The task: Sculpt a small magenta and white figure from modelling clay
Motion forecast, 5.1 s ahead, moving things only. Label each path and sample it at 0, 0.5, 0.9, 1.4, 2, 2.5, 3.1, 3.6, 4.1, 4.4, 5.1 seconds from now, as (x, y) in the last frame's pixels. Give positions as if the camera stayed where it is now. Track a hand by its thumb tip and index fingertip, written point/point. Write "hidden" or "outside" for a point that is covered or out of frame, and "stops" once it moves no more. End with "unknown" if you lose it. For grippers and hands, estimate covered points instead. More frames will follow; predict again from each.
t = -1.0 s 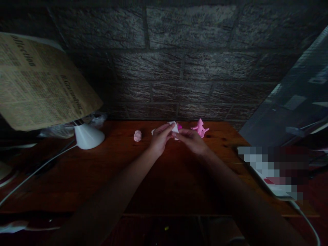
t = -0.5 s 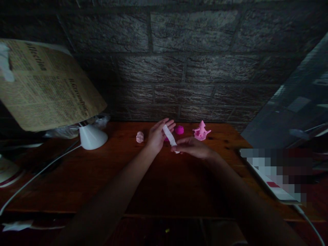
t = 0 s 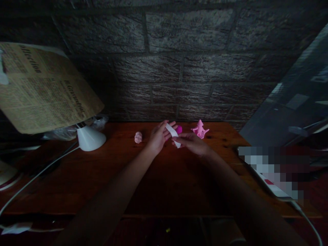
white clay strip: (173, 133) (173, 131) (172, 131) (174, 136) (178, 138) (178, 139) (179, 140) (179, 140) (177, 139) stops
left hand: (168, 121)/(169, 121) (171, 125)/(170, 123) (170, 124)/(167, 122) (172, 125)/(169, 122) (178, 129)/(175, 127) (178, 128)/(177, 129) (179, 130)/(177, 129) (179, 130)/(177, 128) (177, 130)/(175, 127) (175, 129)/(174, 126) (173, 131)/(174, 129)
right hand: (172, 139)/(171, 141) (173, 138)/(171, 139) (172, 137)/(171, 139) (173, 135)/(171, 134) (180, 129)/(178, 127) (180, 130)/(178, 129) (180, 129)/(178, 131) (180, 130)/(177, 130) (180, 131)/(176, 124) (178, 135)/(175, 129) (178, 134)/(176, 131)

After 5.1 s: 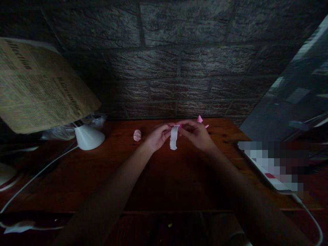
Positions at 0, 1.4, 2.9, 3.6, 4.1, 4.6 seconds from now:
white clay strip: (174, 137) (178, 123) (182, 133) (182, 130) stops
left hand: (171, 128)/(172, 125) (174, 126)/(172, 124) (177, 127)/(177, 124) stops
right hand: (176, 130)/(174, 127) (175, 131)/(174, 127) (178, 126)/(179, 120) (180, 124)/(181, 120) (178, 126)/(180, 120) (178, 126)/(179, 121)

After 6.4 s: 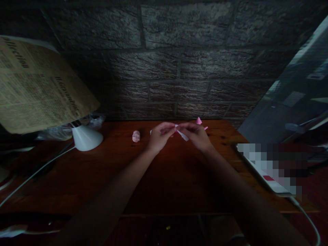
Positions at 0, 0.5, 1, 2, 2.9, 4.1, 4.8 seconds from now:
white clay strip: (181, 134) (181, 132) (181, 133) (182, 132) (181, 131) (181, 127) (181, 126)

